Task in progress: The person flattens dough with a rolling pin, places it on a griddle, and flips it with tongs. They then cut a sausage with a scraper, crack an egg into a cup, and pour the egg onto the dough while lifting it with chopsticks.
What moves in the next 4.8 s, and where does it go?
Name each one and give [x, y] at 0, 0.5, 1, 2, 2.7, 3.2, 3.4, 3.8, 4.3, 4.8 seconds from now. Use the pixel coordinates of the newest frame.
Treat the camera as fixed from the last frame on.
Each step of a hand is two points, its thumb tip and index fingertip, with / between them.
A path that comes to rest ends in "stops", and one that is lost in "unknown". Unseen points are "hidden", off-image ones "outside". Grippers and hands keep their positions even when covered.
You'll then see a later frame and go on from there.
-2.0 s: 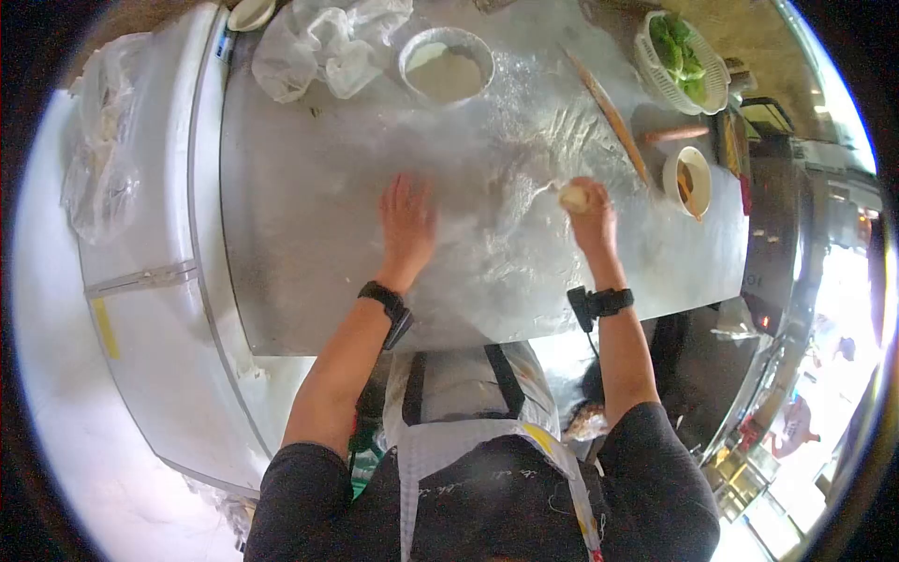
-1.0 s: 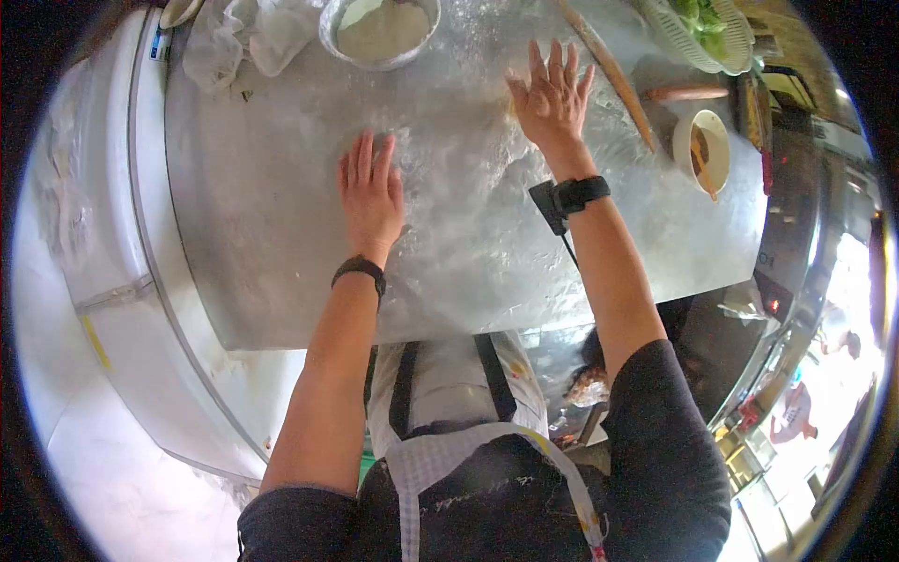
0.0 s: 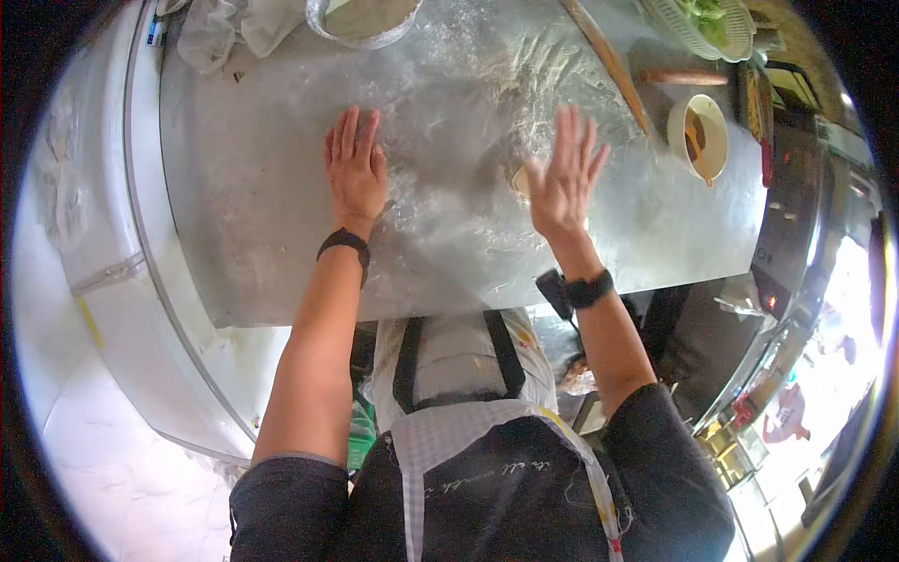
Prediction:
pale piece of dough: [527, 181] [521, 183] [501, 152] [493, 146] [504, 162] [533, 218] [533, 218] [533, 218] [533, 218] [573, 171]
short thick wooden rolling pin: [684, 77] [684, 77] [684, 77] [689, 68] [583, 255] [567, 242] [558, 227] [556, 248] [553, 268] [570, 298]
left hand: [374, 144]/[377, 112] [372, 147]/[374, 114] [373, 144]/[374, 110] [375, 149]/[373, 112] [504, 160]/[510, 142] [522, 230]/[515, 194] [516, 207]/[505, 171] [516, 233]/[505, 197] [503, 277]/[511, 252] [509, 301]/[528, 282]
right hand: [520, 157]/[552, 115] [531, 155]/[557, 123] [495, 188]/[502, 173] [666, 66]/[667, 72] [614, 282]/[620, 258] [587, 237]/[584, 210] [578, 215]/[583, 179] [581, 227]/[581, 194] [569, 249]/[569, 211] [595, 158]/[593, 144]

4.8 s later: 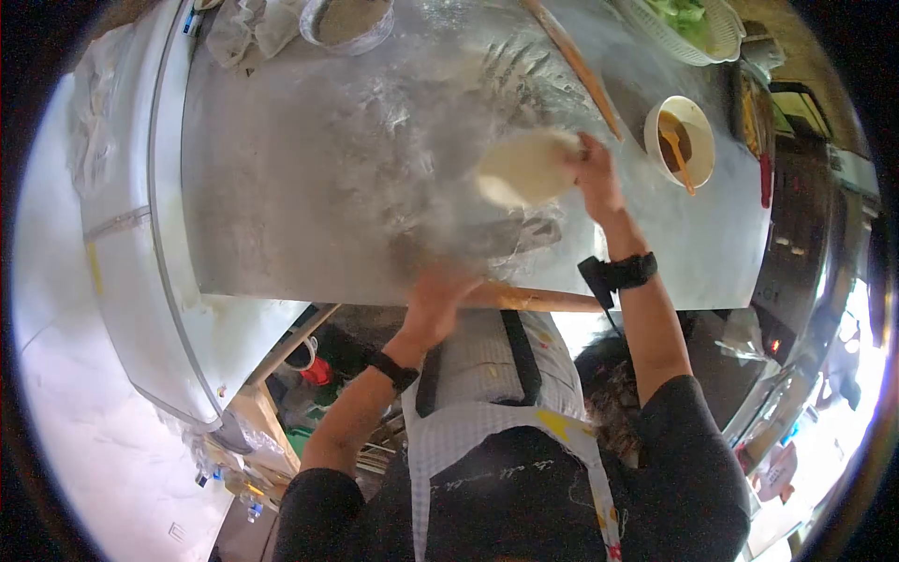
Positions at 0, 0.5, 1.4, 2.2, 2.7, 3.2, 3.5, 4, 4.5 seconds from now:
pale piece of dough: [528, 167] [445, 210] [451, 211] [451, 211] [451, 211] [451, 211] [449, 219] [444, 228] [402, 183]
short thick wooden rolling pin: [517, 298] [474, 266] [435, 174] [448, 229] [484, 283] [471, 318] [483, 319] [477, 324] [453, 308]
left hand: [458, 298]/[477, 279] [427, 274]/[440, 251] [394, 152]/[366, 122] [416, 225]/[403, 188] [425, 290]/[443, 268] [426, 316]/[444, 299] [432, 316]/[451, 298] [433, 322]/[448, 305] [418, 308]/[430, 287]
right hand: [549, 153]/[552, 142] [471, 209]/[482, 193] [480, 114]/[481, 75] [500, 220]/[496, 180] [492, 115]/[490, 77] [433, 240]/[402, 213] [444, 183]/[440, 163] [437, 202]/[432, 183] [427, 195]/[439, 178]

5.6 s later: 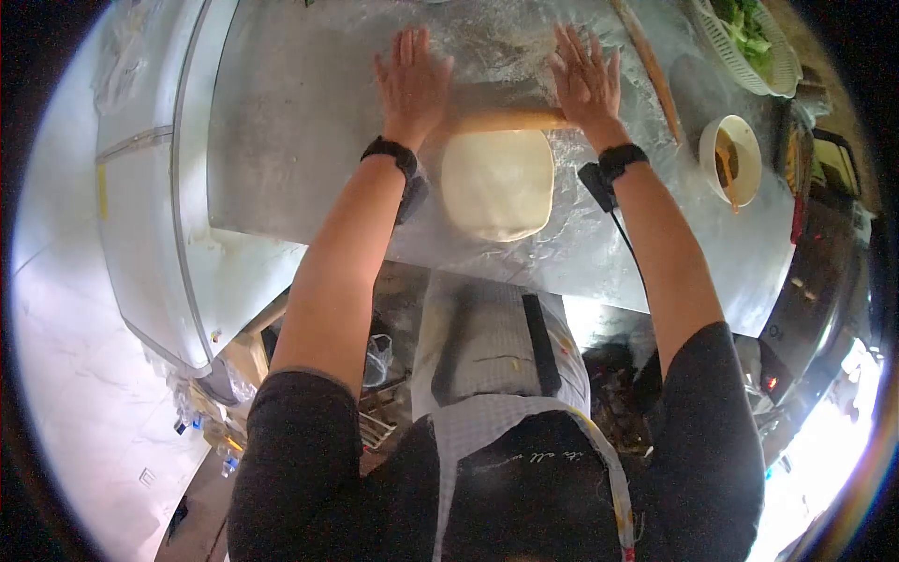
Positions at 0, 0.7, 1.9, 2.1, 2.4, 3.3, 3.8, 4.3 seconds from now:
pale piece of dough: [497, 183] [496, 186] [502, 177] [502, 177] [502, 177] [486, 186] [490, 155] [508, 185]
short thick wooden rolling pin: [501, 121] [517, 267] [505, 124] [503, 211] [510, 152] [454, 277] [445, 272] [472, 231]
left hand: [452, 72]/[431, 36] [451, 268]/[466, 248] [462, 78]/[438, 40] [470, 225]/[459, 177] [475, 118]/[468, 74] [405, 260]/[430, 250] [398, 248]/[424, 240] [421, 194]/[450, 191]
right hand: [551, 84]/[559, 43] [498, 145]/[495, 120] [553, 85]/[570, 45] [547, 232]/[559, 191] [560, 130]/[578, 89] [471, 139]/[481, 119] [523, 162]/[540, 156] [550, 243]/[578, 238]

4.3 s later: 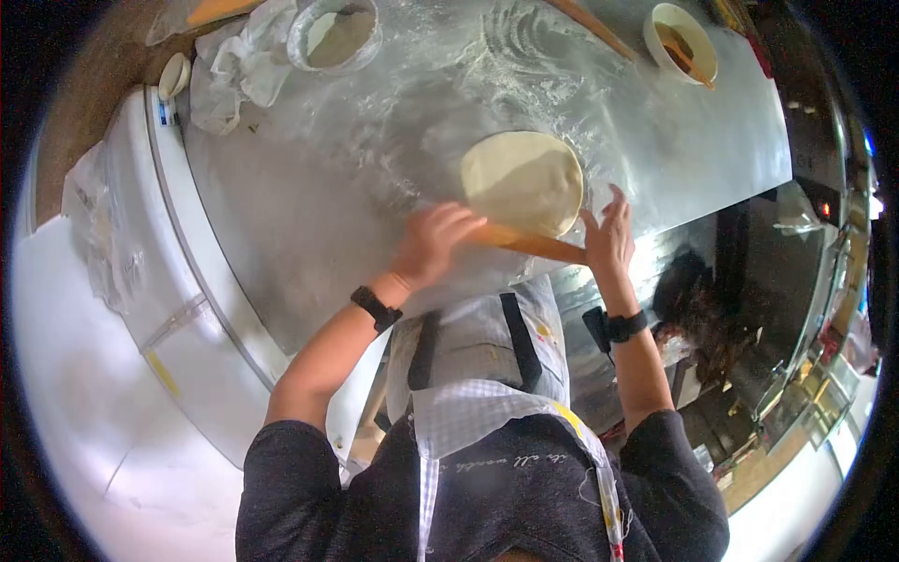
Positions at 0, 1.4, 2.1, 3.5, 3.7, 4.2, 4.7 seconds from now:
short thick wooden rolling pin: [517, 240] [501, 228] [566, 203] [509, 126] [560, 202] [572, 234] [529, 166]
left hand: [458, 235]/[481, 219] [453, 234]/[466, 196] [578, 162]/[604, 137] [447, 129]/[416, 104] [529, 247]/[504, 216] [527, 254]/[518, 227] [485, 158]/[481, 124]
right hand: [583, 212]/[602, 194] [533, 293]/[556, 255] [604, 244]/[630, 230] [539, 84]/[525, 48] [614, 211]/[598, 167] [623, 216]/[602, 198] [584, 173]/[586, 135]

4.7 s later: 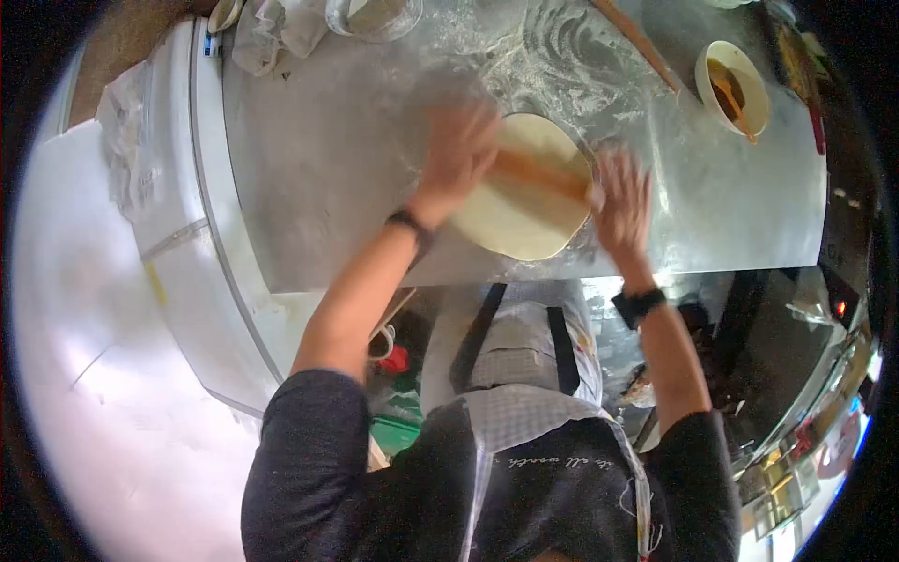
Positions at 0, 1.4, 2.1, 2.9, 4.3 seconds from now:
pale piece of dough: [523, 190] [523, 190] [523, 190] [591, 210] hidden
short thick wooden rolling pin: [534, 171] [534, 203] [487, 200] [575, 225] hidden
left hand: [490, 153]/[493, 118] [517, 167]/[548, 153] [449, 147]/[465, 113] [587, 187]/[582, 199] unknown
right hand: [591, 192]/[603, 155] [547, 269]/[574, 249] [493, 288]/[513, 256] [587, 289]/[565, 278] [861, 348]/[864, 350]

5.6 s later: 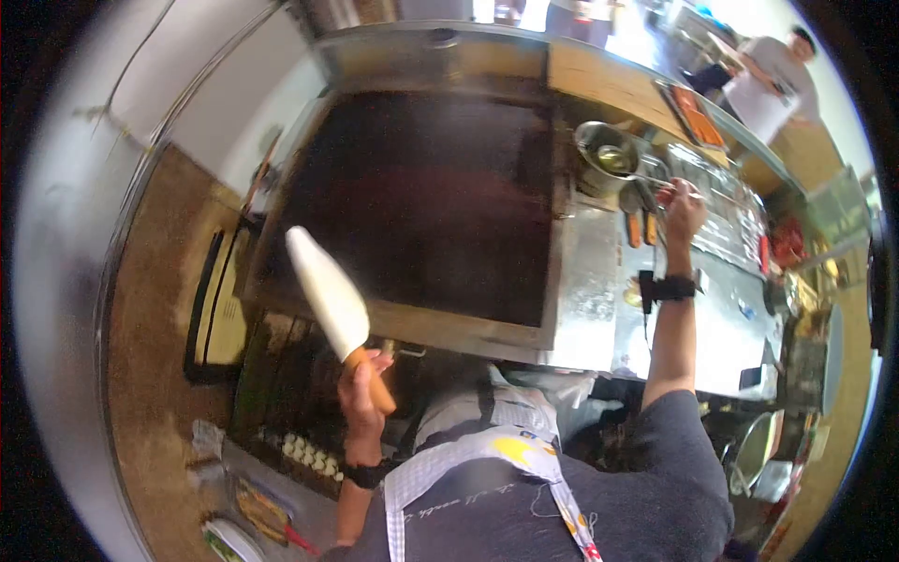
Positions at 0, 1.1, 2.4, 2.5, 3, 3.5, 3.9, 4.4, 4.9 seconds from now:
pale piece of dough: [329, 292] [282, 311] [334, 245] [328, 233] [363, 145] [352, 191] [340, 207] stops
short thick wooden rolling pin: [343, 323] [292, 336] [354, 268] [349, 252] [376, 162] [352, 213] [309, 228] [317, 527] [297, 559]
metal ladle: [622, 167] [355, 179] [607, 171] [607, 171] [607, 171] [607, 171] [607, 171] hidden hidden
left hand: [360, 366]/[373, 354] [309, 376]/[326, 367] [370, 311]/[394, 301] [366, 321]/[390, 309] [351, 440]/[354, 430] [355, 426]/[355, 414] [360, 452]/[355, 440] [344, 526]/[346, 518] [321, 556]/[312, 555]
right hand: [681, 180]/[672, 178] [389, 209]/[386, 205] [390, 273]/[375, 302] [387, 257]/[374, 286] [393, 174]/[394, 193] [369, 232]/[381, 223] [342, 271]/[340, 237] [401, 516]/[381, 511] [454, 478]/[444, 463]

